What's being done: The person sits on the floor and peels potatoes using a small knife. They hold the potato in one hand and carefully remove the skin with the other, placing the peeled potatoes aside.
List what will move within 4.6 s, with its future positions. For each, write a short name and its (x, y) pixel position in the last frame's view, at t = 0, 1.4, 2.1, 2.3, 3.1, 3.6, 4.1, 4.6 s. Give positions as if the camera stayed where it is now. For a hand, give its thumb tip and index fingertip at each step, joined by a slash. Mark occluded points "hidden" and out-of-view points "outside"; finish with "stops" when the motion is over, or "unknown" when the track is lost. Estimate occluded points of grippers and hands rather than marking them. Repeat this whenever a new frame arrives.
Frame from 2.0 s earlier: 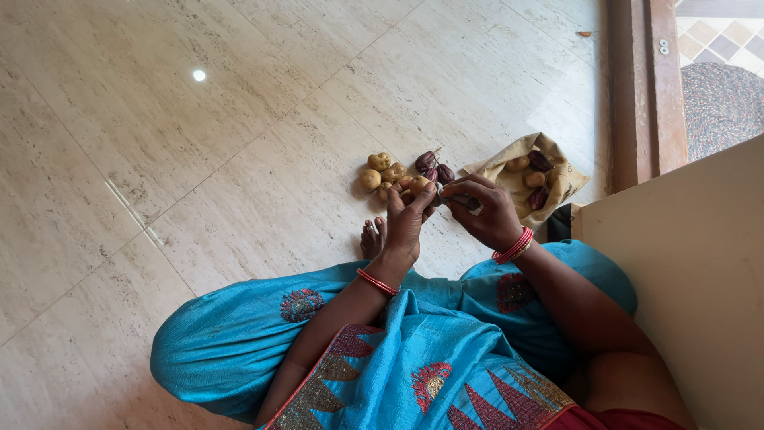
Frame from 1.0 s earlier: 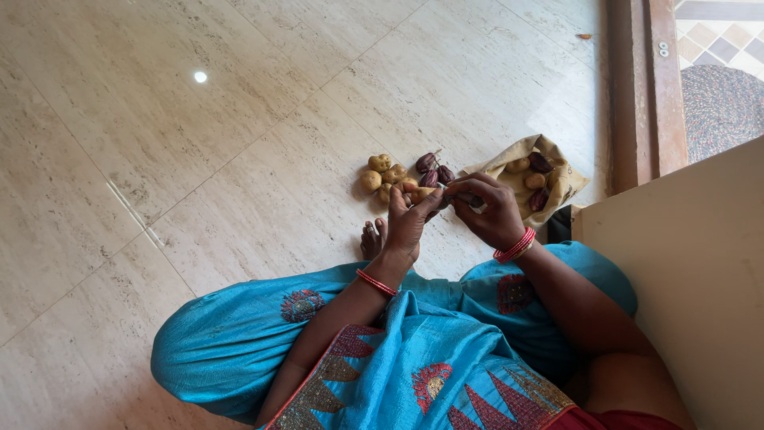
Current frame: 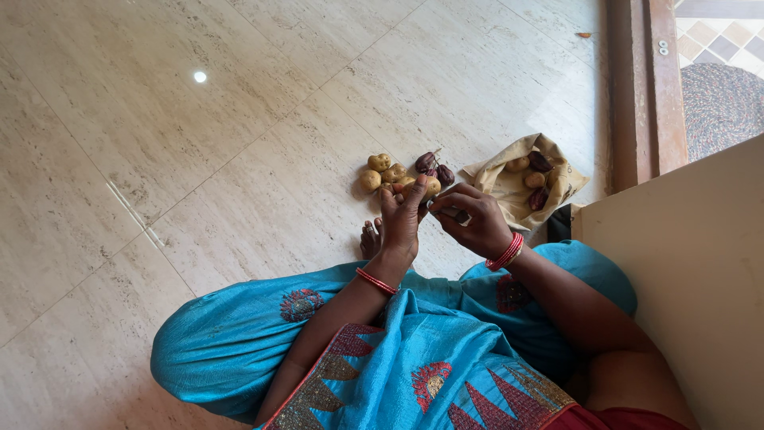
small knife: (446, 210) (454, 204) (454, 204) (451, 207) (468, 192) (451, 205) (449, 202) (468, 185)
left hand: (420, 179)/(407, 184) (423, 183)/(420, 175) (423, 184)/(419, 171) (416, 180)/(414, 174) (445, 195)/(437, 187) (425, 184)/(414, 177) (419, 182)/(409, 176) (432, 188)/(431, 176)
right hand: (437, 220)/(432, 208) (444, 209)/(441, 198) (444, 210)/(441, 198) (441, 214)/(438, 201) (457, 195)/(455, 184) (442, 211)/(439, 200) (444, 209)/(442, 198) (457, 188)/(455, 176)

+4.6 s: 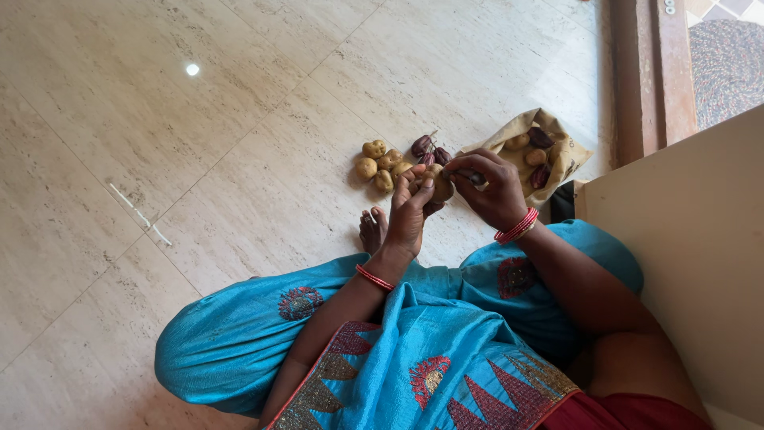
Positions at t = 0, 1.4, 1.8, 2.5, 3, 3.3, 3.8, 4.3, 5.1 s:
large yellow-brown potato: (436, 184) (424, 178) (434, 189) (416, 181) (434, 190) (434, 191) (413, 183) (436, 195) (420, 186)
small knife: (463, 176) (451, 189) (463, 181) (444, 200) (462, 180) (462, 181) (443, 200) (463, 180) (457, 185)
left hand: (428, 179)/(427, 167) (421, 176)/(428, 171) (430, 179)/(440, 175) (403, 174)/(407, 160) (420, 180)/(437, 168) (434, 182)/(439, 173) (402, 174)/(409, 171) (428, 187)/(438, 180) (415, 174)/(416, 176)
right hand: (452, 179)/(450, 166) (442, 196)/(440, 181) (450, 185)/(449, 172) (437, 209)/(433, 198) (451, 184)/(450, 173) (449, 187)/(448, 175) (437, 206)/(433, 195) (451, 183)/(448, 172) (445, 191)/(444, 180)

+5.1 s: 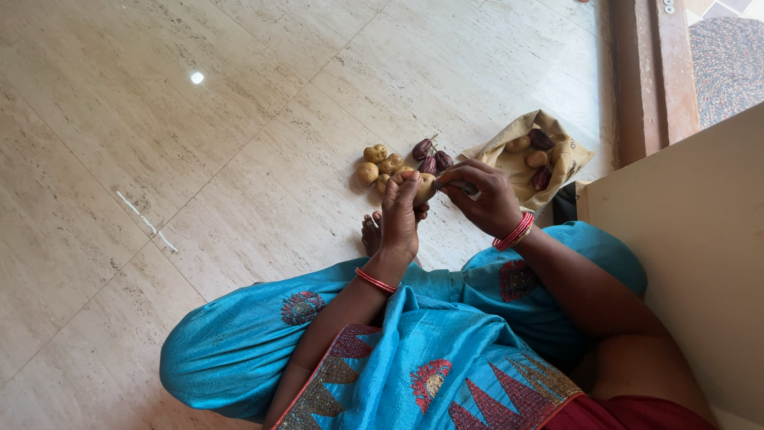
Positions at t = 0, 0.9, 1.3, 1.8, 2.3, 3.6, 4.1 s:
left hand: (413, 175)/(415, 177) (417, 175)/(411, 173) (429, 180)/(431, 168) (424, 177)/(416, 179) (429, 178)/(422, 177) stops

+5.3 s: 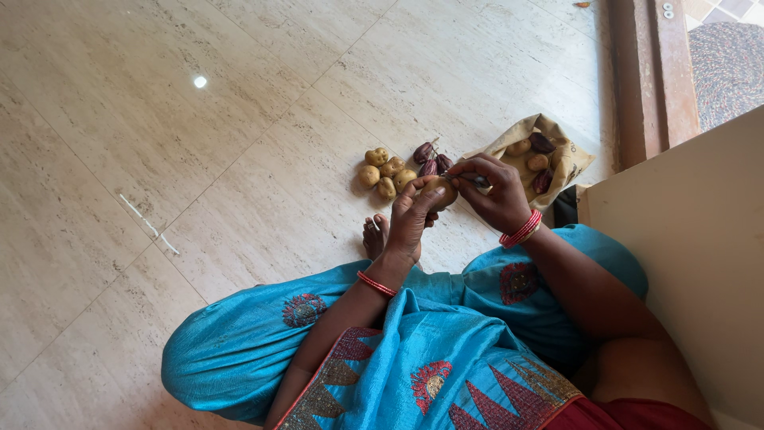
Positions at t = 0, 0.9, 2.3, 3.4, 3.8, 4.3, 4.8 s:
large yellow-brown potato: (438, 192) (427, 183) (442, 195) (432, 188) (432, 187) (425, 183) (436, 190)
left hand: (438, 189)/(437, 180) (430, 186)/(420, 168) (438, 197)/(438, 174) (434, 192)/(427, 171) (434, 190)/(427, 172) (431, 188)/(416, 170) (447, 201)/(433, 173)
right hand: (455, 184)/(452, 172) (452, 191)/(449, 179) (456, 187)/(454, 175) (451, 194)/(448, 182) (452, 194)/(448, 181) (448, 200)/(444, 188) (454, 189)/(452, 178)

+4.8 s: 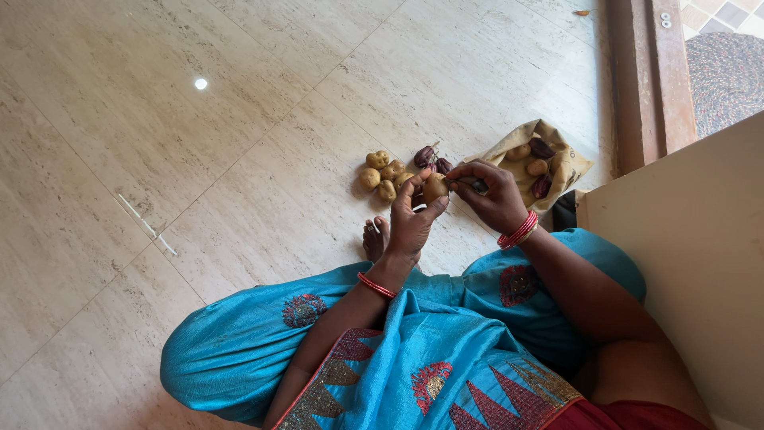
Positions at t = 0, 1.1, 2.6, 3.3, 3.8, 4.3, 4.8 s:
large yellow-brown potato: (434, 189) (342, 172) (388, 163) (385, 178) stops
small knife: (464, 182) (457, 183) hidden hidden hidden hidden (475, 204)
small round tan potato: (537, 167) (537, 167) (537, 167) hidden hidden hidden (455, 197)
left hand: (446, 200)/(432, 172) (353, 168)/(330, 166) (396, 168)/(393, 159) unknown
right hand: (453, 188)/(451, 177) (448, 191)/(444, 180) (559, 126)/(557, 120) (506, 182)/(510, 173) (490, 191)/(495, 185) (499, 195)/(501, 188) (456, 220)/(450, 181)

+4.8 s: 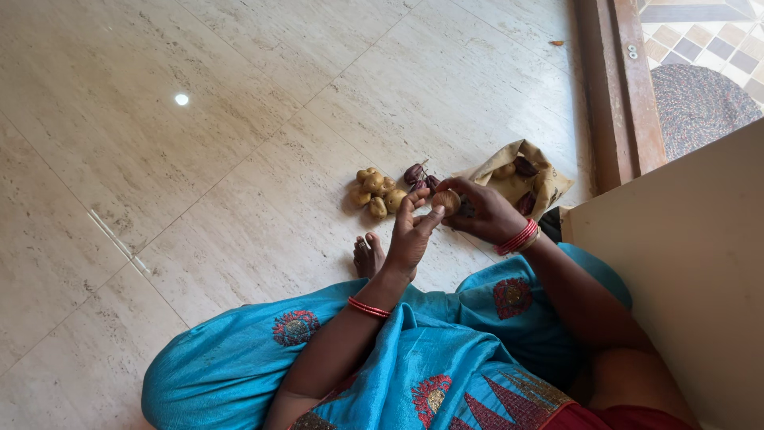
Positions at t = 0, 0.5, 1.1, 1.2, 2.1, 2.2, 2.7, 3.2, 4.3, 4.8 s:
small knife: (466, 208) (461, 212) (453, 225) (443, 237) (450, 222) (447, 228) (463, 209) (447, 224) (450, 221) (461, 210)
small round tan potato: (445, 202) (436, 209) (424, 209) (419, 208) (427, 212) (423, 209) (438, 217) (425, 207) (425, 208) (436, 216)
left hand: (439, 208)/(431, 192) (435, 209)/(435, 196) (427, 209)/(419, 193) (422, 208)/(415, 190) (426, 208)/(424, 197) (423, 203)/(421, 197) (433, 213)/(428, 204) (425, 207)/(416, 198) (425, 202)/(418, 203) (437, 212)/(432, 198)
right hand: (447, 224)/(441, 186) (456, 216)/(449, 187) (442, 230)/(438, 222) (435, 241)/(430, 234) (443, 225)/(439, 217) (441, 231)/(436, 224) (455, 213)/(452, 203) (444, 227)/(438, 219) (446, 226)/(440, 218) (454, 214)/(448, 205)

